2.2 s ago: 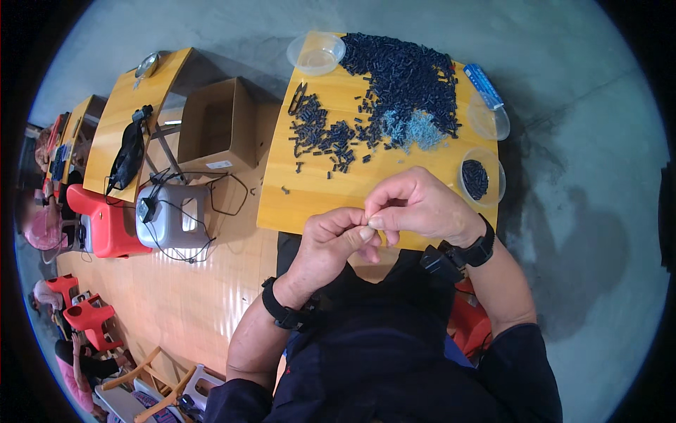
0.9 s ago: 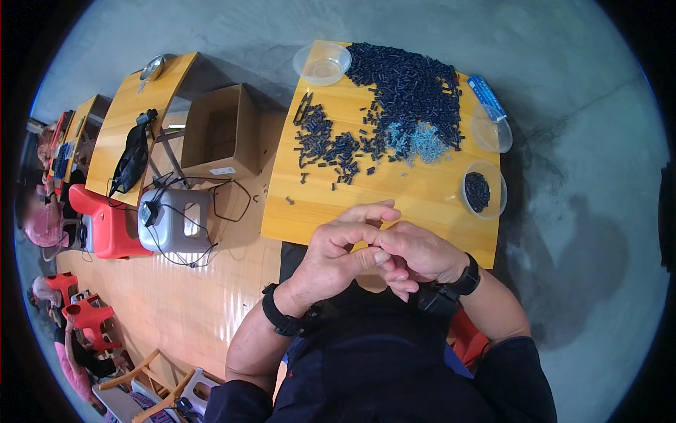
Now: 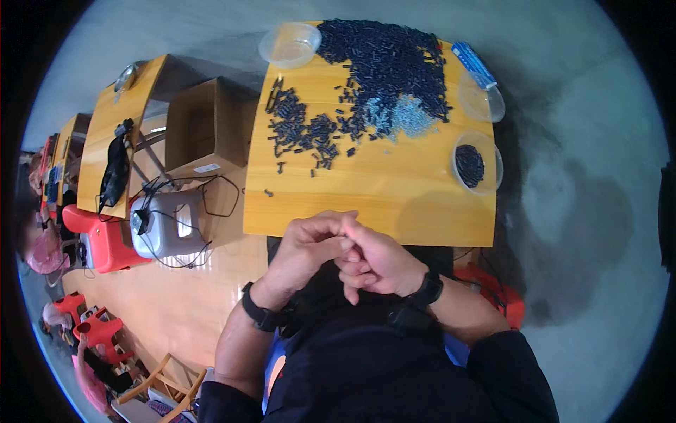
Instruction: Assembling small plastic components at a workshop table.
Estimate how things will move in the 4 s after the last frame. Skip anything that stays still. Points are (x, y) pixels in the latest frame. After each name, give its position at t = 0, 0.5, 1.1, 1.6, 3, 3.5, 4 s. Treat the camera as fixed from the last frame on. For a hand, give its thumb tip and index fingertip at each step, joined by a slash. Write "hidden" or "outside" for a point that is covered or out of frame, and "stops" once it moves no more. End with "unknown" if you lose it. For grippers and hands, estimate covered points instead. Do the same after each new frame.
left hand: (350, 244)/(356, 241) (363, 245)/(370, 237) (371, 251)/(375, 248) (368, 251)/(374, 237) (313, 178)/(311, 173) (296, 157)/(295, 150) (305, 156)/(303, 153)
right hand: (351, 215)/(358, 257) (367, 224)/(361, 253) (379, 223)/(368, 251) (372, 230)/(372, 258) (425, 169)/(428, 167) (389, 194)/(396, 195) (402, 166)/(404, 166)

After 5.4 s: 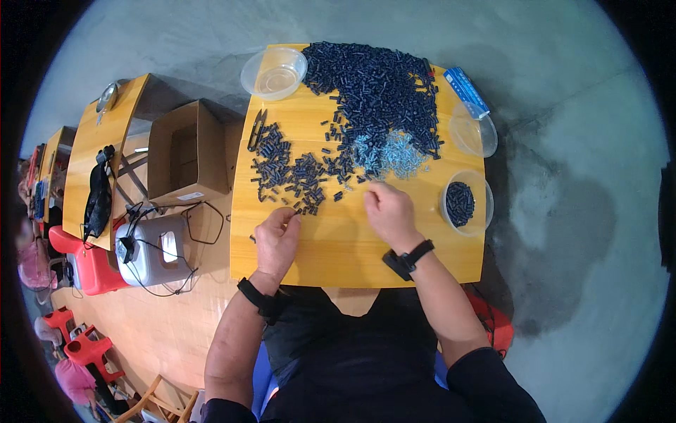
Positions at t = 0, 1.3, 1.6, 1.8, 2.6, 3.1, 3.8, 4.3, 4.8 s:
small dark plastic socket: hidden (323, 252) (327, 252) (330, 253) (320, 256) (319, 254) (331, 258) (330, 271) (339, 287)
tiny light blue insert: hidden hidden hidden hidden hidden hidden (362, 235) (357, 258) (360, 277)
left hand: (296, 217)/(293, 215) (316, 254)/(321, 250) (322, 256)/(329, 252) (326, 256)/(332, 252) (319, 259)/(323, 255) (317, 256)/(321, 252) (325, 261)/(332, 257) (322, 276)/(331, 268) (330, 292)/(338, 281)
right hand: (371, 193)/(373, 193) (389, 196)/(386, 195) (390, 200)/(387, 197) (390, 204)/(386, 199) (391, 198)/(391, 193) (368, 204)/(370, 202) (373, 232)/(364, 231) (368, 257)/(357, 252) (368, 279)/(360, 273)

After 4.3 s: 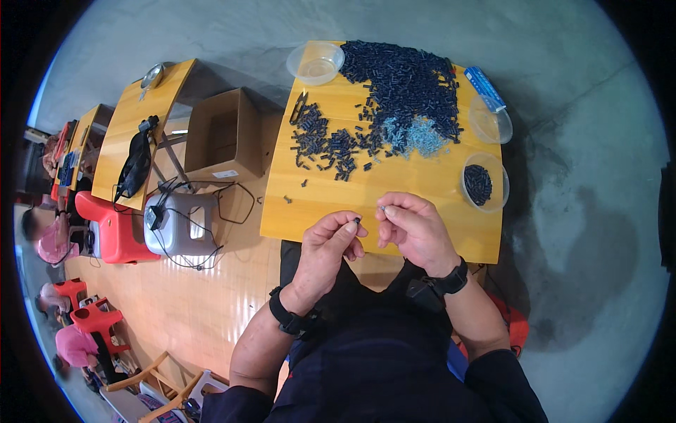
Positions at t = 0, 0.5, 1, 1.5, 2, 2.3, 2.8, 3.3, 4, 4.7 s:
small dark plastic socket: (357, 221) (365, 232) (364, 234) (364, 236) (366, 236) (363, 241) (366, 238) (369, 236) (367, 243) (368, 247)
tiny light blue insert: (382, 208) (384, 221) (371, 234) (369, 235) (369, 236) (366, 240) (369, 237) (371, 234) (370, 241) (369, 247)
left hand: (349, 225)/(359, 219) (356, 237)/(364, 227) (355, 238)/(366, 234) (354, 237)/(367, 236) (358, 238)/(368, 238) (362, 246)/(371, 245) (366, 245)/(370, 246) (366, 241)/(373, 241) (367, 248)/(372, 248) (367, 252)/(371, 249)
right hand: (392, 208)/(383, 203) (392, 222)/(385, 217) (381, 234)/(372, 234) (378, 232)/(371, 237) (374, 234)/(374, 233) (374, 241)/(373, 238) (374, 241)/(369, 236) (381, 237)/(379, 235) (378, 251)/(373, 246) (376, 178)/(380, 174)

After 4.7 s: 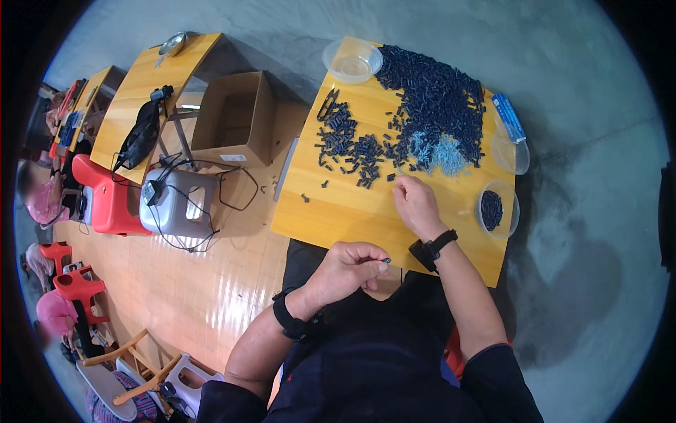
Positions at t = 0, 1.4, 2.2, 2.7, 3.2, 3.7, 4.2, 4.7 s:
small dark plastic socket: (387, 260) (392, 243) (388, 244) (387, 241) (389, 241) (389, 244) (393, 239) (401, 247)
left hand: (385, 265)/(389, 262) (390, 250)/(396, 244) (386, 250)/(391, 245) (386, 248)/(391, 241) (389, 247)/(396, 244) (386, 248)/(391, 243) (391, 248)/(395, 240) (399, 255)/(404, 247)
right hand: (397, 189)/(401, 185) (416, 233)/(405, 236) (409, 232)/(398, 239) (407, 229)/(397, 236) (402, 231)/(396, 239) (399, 231)/(395, 240) (405, 231)/(406, 251) (414, 227)/(404, 275)

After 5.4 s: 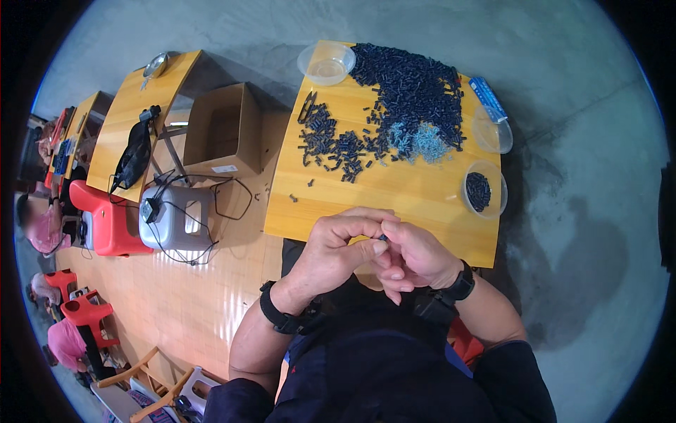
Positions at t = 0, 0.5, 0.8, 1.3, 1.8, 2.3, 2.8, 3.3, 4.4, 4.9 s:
left hand: (382, 245)/(392, 238) (383, 247)/(392, 240) (380, 245)/(389, 239) (381, 245)/(388, 239) (358, 231)/(357, 220) (335, 194)/(335, 192) (337, 197)/(336, 195) (338, 195)/(337, 194) (363, 218)/(367, 213) (364, 219)/(368, 218)
right hand: (381, 220)/(391, 261) (379, 225)/(385, 253) (379, 224)/(371, 249) (392, 217)/(387, 255) (462, 187)/(466, 200) (457, 180)/(461, 184) (360, 169)/(362, 167) (357, 169)/(360, 172) (371, 210)/(368, 213) (370, 213)/(366, 218)

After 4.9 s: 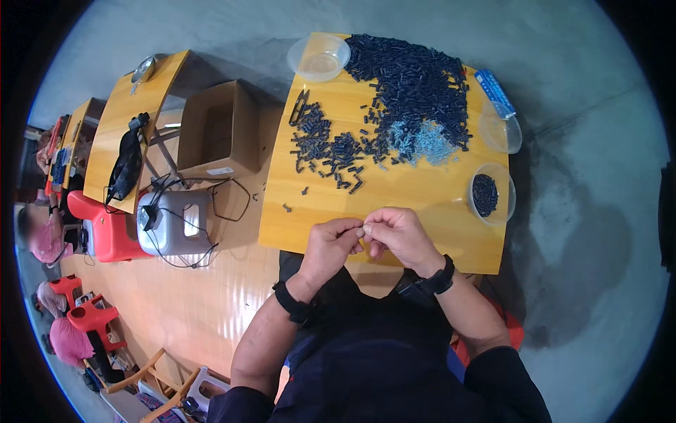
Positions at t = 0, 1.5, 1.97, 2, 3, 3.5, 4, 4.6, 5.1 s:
tiny light blue insert: hidden hidden hidden hidden hidden hidden (393, 217) (392, 226) (385, 231)
left hand: (361, 231)/(365, 229) (354, 234)/(355, 231) (352, 233)/(353, 230) (352, 233)/(353, 230) (350, 229)/(352, 225) (355, 239)/(359, 228) (352, 244)/(358, 231) (344, 240)/(347, 236) (345, 240)/(350, 230)
right hand: (368, 226)/(364, 230) (413, 181)/(414, 176) (397, 184)/(395, 176) (399, 184)/(396, 175) (402, 177)/(405, 178) (413, 184)/(409, 182) (400, 215)/(397, 213) (402, 225)/(395, 221) (394, 235)/(387, 227)

